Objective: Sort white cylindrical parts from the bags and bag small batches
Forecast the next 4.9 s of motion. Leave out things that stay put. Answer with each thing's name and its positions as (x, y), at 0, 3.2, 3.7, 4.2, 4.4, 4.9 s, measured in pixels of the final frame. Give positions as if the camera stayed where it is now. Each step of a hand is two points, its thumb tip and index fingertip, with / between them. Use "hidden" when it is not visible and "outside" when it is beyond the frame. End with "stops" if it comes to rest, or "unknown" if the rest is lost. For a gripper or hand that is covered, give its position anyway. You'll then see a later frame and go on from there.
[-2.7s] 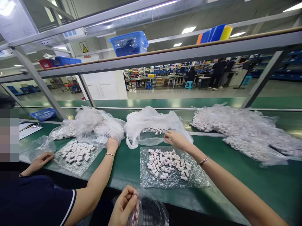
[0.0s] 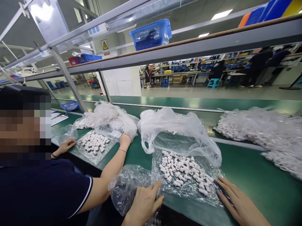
clear plastic bag: (128, 188) (148, 219) stops
left hand: (159, 196)/(161, 181) (141, 145)/(145, 148) (139, 151)/(143, 154) (142, 175)/(146, 174) (142, 159)/(146, 159) (146, 151)/(145, 154)
right hand: (217, 195)/(214, 180) (203, 170)/(205, 174) (207, 169)/(207, 173) (218, 189)/(209, 178) (213, 190)/(207, 183) (218, 187)/(213, 187)

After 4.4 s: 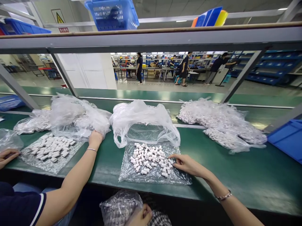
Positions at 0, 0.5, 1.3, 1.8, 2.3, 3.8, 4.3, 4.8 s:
clear plastic bag: (121, 208) (120, 207) (120, 208) (120, 209) (117, 208) (107, 221) (115, 215) (124, 209)
handful of white cylindrical parts: hidden (165, 172) (165, 170) (175, 171) (180, 175) hidden hidden hidden
left hand: (115, 153)/(119, 152) (119, 144)/(119, 147) (150, 213)/(150, 216) (151, 212)/(150, 215) (146, 208)/(144, 215) (150, 215)/(151, 210) unknown
right hand: (173, 164)/(170, 159) (176, 160)/(173, 162) (168, 169)/(170, 168) (170, 168)/(172, 175) (176, 163)/(174, 172) outside unknown

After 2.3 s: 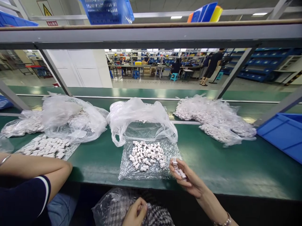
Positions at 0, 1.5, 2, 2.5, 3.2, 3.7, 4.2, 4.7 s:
clear plastic bag: (118, 206) (109, 220) (117, 213) (125, 207) (129, 205) stops
handful of white cylindrical parts: hidden hidden hidden (161, 162) (174, 159) (178, 160) (173, 163) (163, 162)
left hand: (146, 203)/(145, 211) (151, 210)/(152, 205) unknown
right hand: (175, 159)/(173, 167) (144, 224)/outside unknown

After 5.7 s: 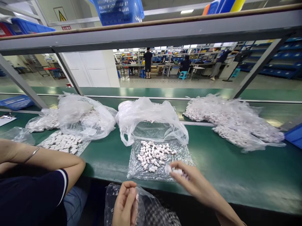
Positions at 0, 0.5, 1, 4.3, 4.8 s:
right hand: (171, 174)/(167, 172) outside/(126, 216) (160, 185)/(157, 186) unknown

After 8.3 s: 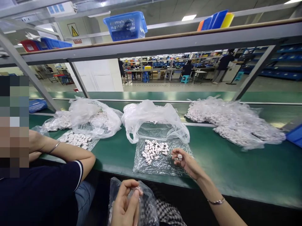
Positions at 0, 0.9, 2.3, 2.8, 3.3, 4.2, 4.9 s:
clear plastic bag: (139, 202) outside (153, 207) (147, 204) (149, 200) (148, 193) (148, 193)
handful of white cylindrical parts: (179, 158) (165, 154) (160, 192) hidden hidden hidden hidden
handful of white cylindrical parts: hidden hidden hidden hidden (165, 154) (163, 150) (165, 145)
left hand: (138, 187)/(138, 186) (157, 223)/(155, 216) (147, 177)/(145, 178) (140, 181)/(139, 181) (141, 180)/(141, 181) (140, 177)/(140, 179) (140, 177)/(140, 179)
right hand: (175, 149)/(172, 155) (164, 154)/(166, 152) (163, 187)/(160, 186) (154, 169)/(152, 164) (163, 149)/(160, 154) (162, 151)/(164, 151) (165, 143)/(165, 146)

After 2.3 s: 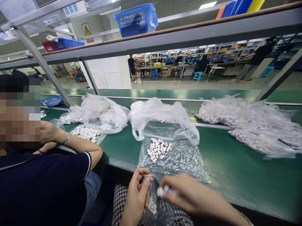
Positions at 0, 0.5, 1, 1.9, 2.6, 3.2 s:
clear plastic bag: (156, 204) (149, 201) (152, 197) (151, 190) stops
handful of white cylindrical parts: hidden hidden (171, 153) (169, 150) (171, 145) (170, 153)
left hand: (150, 174)/(149, 175) (143, 177)/(143, 178) (145, 176)/(144, 177) (144, 174)/(144, 176) stops
right hand: (167, 186)/(163, 185) (159, 167)/(157, 162) (169, 148)/(166, 153) (168, 150)/(170, 150) (171, 143)/(171, 145) (166, 151)/(168, 153)

